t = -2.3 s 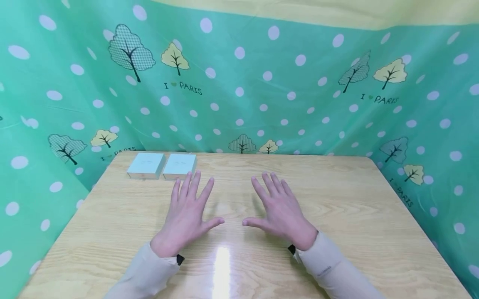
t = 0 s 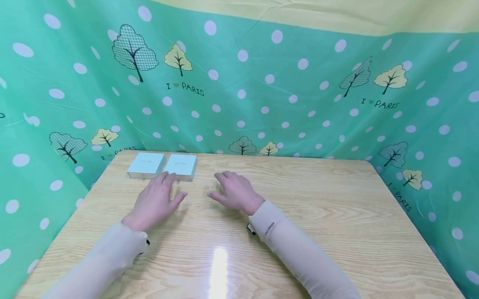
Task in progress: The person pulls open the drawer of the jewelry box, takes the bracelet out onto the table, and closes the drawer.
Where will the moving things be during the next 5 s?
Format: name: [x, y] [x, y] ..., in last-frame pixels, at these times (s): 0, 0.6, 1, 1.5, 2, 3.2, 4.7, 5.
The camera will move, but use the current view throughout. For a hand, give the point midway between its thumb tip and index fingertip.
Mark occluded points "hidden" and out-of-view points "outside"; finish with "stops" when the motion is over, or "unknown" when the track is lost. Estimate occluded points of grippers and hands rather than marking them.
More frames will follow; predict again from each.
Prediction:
left hand: [176, 185] [169, 177] [166, 174] [167, 170] stops
right hand: [207, 184] [195, 181] [190, 180] [183, 178] [179, 178] [178, 181] stops

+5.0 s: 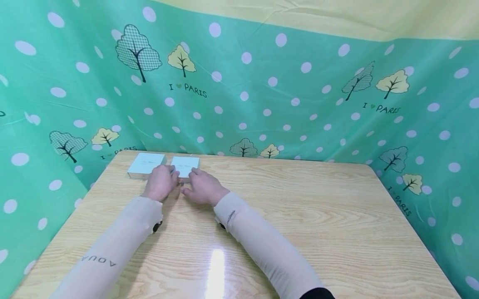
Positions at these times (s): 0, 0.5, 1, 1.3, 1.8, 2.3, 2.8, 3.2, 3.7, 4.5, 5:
light blue square jewelry box: [185, 169] [186, 169] [187, 170] [188, 170] [190, 171] [192, 171] [192, 172] [194, 172] [195, 172] [197, 172] [198, 173]
left hand: [171, 169] [173, 170] [174, 171] [176, 171] [177, 171] [179, 172] [180, 173] [181, 173] stops
right hand: [182, 183] [184, 184] [185, 185] [187, 184] [188, 185] [190, 186] [191, 186] [192, 186] [193, 186] [196, 186] [197, 185]

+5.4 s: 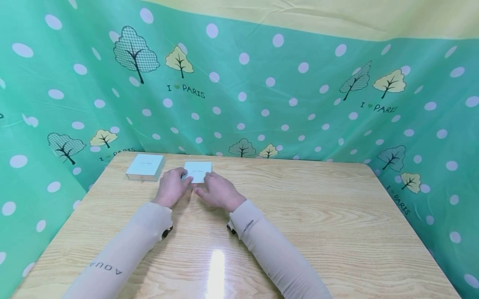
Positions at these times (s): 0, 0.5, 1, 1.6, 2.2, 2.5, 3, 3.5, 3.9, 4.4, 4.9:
light blue square jewelry box: [198, 174] [199, 174] [200, 174] [203, 174] [204, 174] [206, 174] [208, 174] stops
left hand: [184, 175] [186, 175] [188, 175] [190, 175] [192, 175] [194, 175] [196, 175] [198, 176] [199, 175] [199, 167] [199, 168]
right hand: [196, 185] [198, 184] [199, 183] [201, 182] [204, 182] [206, 182] [208, 184] [210, 182] [210, 186] [220, 176] [218, 180]

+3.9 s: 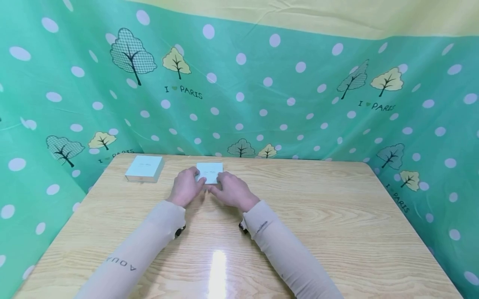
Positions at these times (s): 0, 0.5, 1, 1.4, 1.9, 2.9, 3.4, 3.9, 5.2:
right hand: [209, 187] [218, 177] [217, 180] [216, 181] [216, 183] [216, 183] [217, 182] stops

